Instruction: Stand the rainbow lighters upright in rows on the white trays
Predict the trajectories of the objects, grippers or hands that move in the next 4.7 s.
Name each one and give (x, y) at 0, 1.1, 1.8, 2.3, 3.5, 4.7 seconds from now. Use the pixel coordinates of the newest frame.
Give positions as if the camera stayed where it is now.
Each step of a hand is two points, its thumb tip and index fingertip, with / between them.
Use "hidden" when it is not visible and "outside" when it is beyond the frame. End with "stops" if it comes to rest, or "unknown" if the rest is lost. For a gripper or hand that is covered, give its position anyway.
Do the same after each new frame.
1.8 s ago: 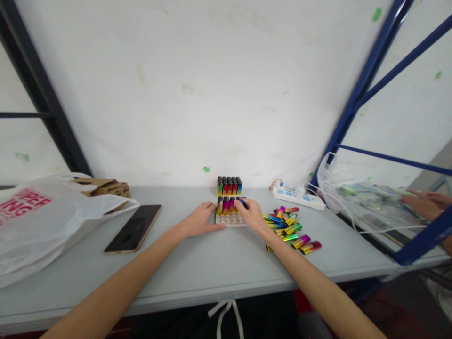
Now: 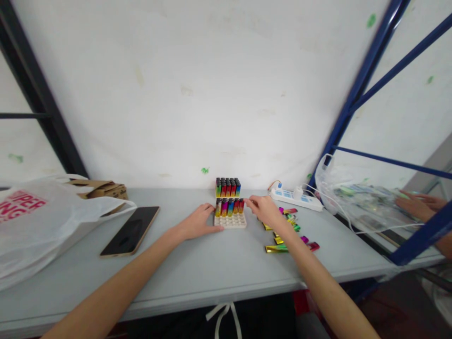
blue and gold lighter: hidden (256, 215) (254, 196) (249, 202) (242, 205) (236, 208)
right hand: (245, 199)/(248, 209) (257, 216)/(254, 210) (252, 186)/(250, 195) (240, 199)/(246, 211) (236, 204)/(236, 208) (252, 195)/(253, 202)

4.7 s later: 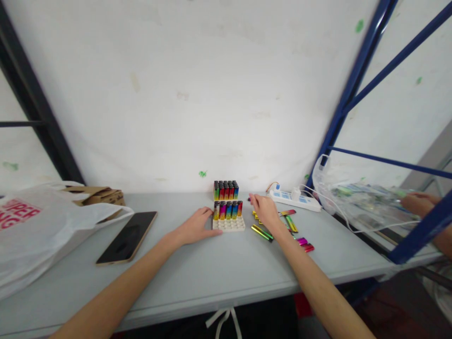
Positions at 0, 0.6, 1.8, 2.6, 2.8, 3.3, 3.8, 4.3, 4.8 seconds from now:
purple and gold lighter: (251, 200) (253, 198) (244, 206) (242, 207) (242, 209) (243, 210) (242, 213) (240, 211) (239, 209)
green and gold lighter: (262, 234) (262, 234) (262, 234) (262, 234) (262, 234) (262, 234) (262, 234) (262, 234) (252, 218)
right hand: (250, 197)/(251, 205) (253, 200)/(252, 200) (234, 202)/(241, 214) (237, 205)/(244, 213) (238, 207)/(245, 216) (242, 206)/(246, 215) (244, 208)/(247, 213) (242, 215)/(248, 217) (247, 212)/(244, 213)

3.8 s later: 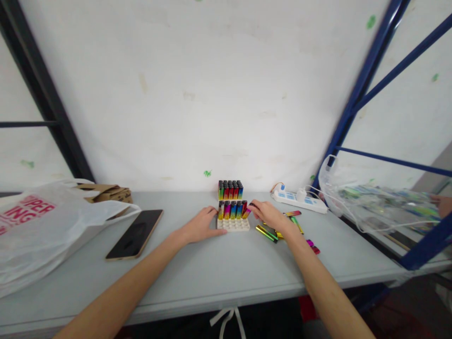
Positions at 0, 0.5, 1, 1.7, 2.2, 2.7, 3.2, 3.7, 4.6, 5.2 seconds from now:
green and gold lighter: (266, 234) (266, 234) (257, 218) (251, 202) (247, 209) (246, 208) (231, 210) (226, 214) (221, 213) (221, 213)
red and gold lighter: hidden hidden hidden hidden hidden hidden hidden hidden (260, 214) (257, 198)
right hand: (249, 208)/(252, 213) (246, 215)/(253, 217) (252, 212)/(249, 213) (250, 192)/(246, 203) (245, 200)/(248, 216) (246, 196)/(242, 213) (228, 213)/(230, 214) (227, 213)/(229, 215) (260, 215)/(258, 213) (256, 195)/(250, 194)

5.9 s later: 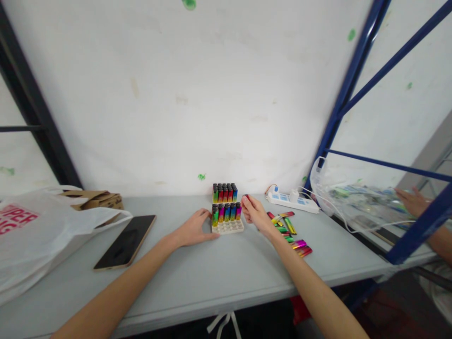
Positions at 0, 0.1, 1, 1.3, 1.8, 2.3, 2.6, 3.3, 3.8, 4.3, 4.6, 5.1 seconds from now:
red and gold lighter: (246, 202) (247, 204) (245, 211) (240, 208) (229, 212) (222, 215) stops
red and gold lighter: (286, 215) (286, 215) (286, 215) (286, 215) (286, 215) (286, 215) (286, 215) (286, 215) (286, 215) (286, 215) (278, 213) (262, 199)
right hand: (242, 197)/(243, 207) (239, 200)/(244, 212) (238, 208)/(242, 218) (233, 207)/(234, 211) (226, 215)/(230, 221) (219, 220)/(226, 221) (246, 211)/(247, 211) (259, 224)/(255, 213) (251, 230)/(246, 216) (282, 208)/(278, 203) (281, 215)/(276, 213) (264, 196)/(266, 201)

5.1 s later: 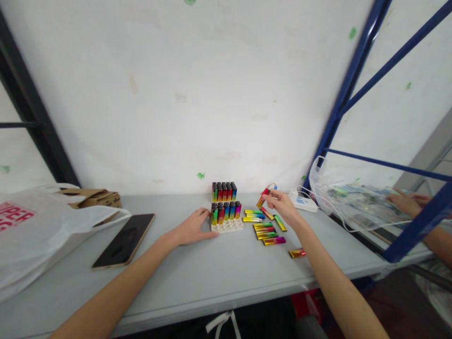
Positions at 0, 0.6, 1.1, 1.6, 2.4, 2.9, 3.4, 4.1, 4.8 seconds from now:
red and gold lighter: (263, 198) (233, 211) (234, 213) (235, 212) (226, 214) stops
red and gold lighter: (267, 213) (267, 213) (267, 213) (267, 213) (267, 213) (267, 213) (267, 213) (263, 209) (248, 205)
right hand: (263, 195)/(265, 200) (233, 198)/(237, 216) (233, 204)/(237, 217) (235, 199)/(227, 206) (230, 215)/(231, 217) (226, 214)/(230, 220) (228, 214)/(237, 220) (262, 206)/(261, 207) (240, 199)/(244, 212)

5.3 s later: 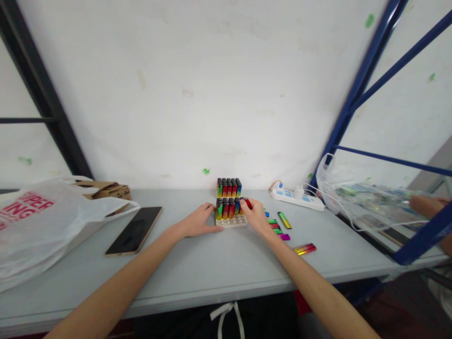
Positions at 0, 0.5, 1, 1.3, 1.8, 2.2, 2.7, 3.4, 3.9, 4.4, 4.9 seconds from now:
red and gold lighter: (248, 203) (248, 204) (246, 202) (241, 206) (238, 209) stops
green and gold lighter: hidden hidden hidden hidden hidden (255, 208) (256, 193) (256, 200) (254, 201) (252, 197) (246, 204)
right hand: (240, 200)/(244, 210) (241, 201)/(244, 211) (242, 202)/(248, 209) (240, 205)/(244, 212) (241, 204)/(245, 211) (255, 210)/(253, 207) (254, 195)/(253, 193) (255, 191)/(257, 206) (253, 195)/(256, 207) (248, 195)/(247, 200) (242, 204)/(249, 210)

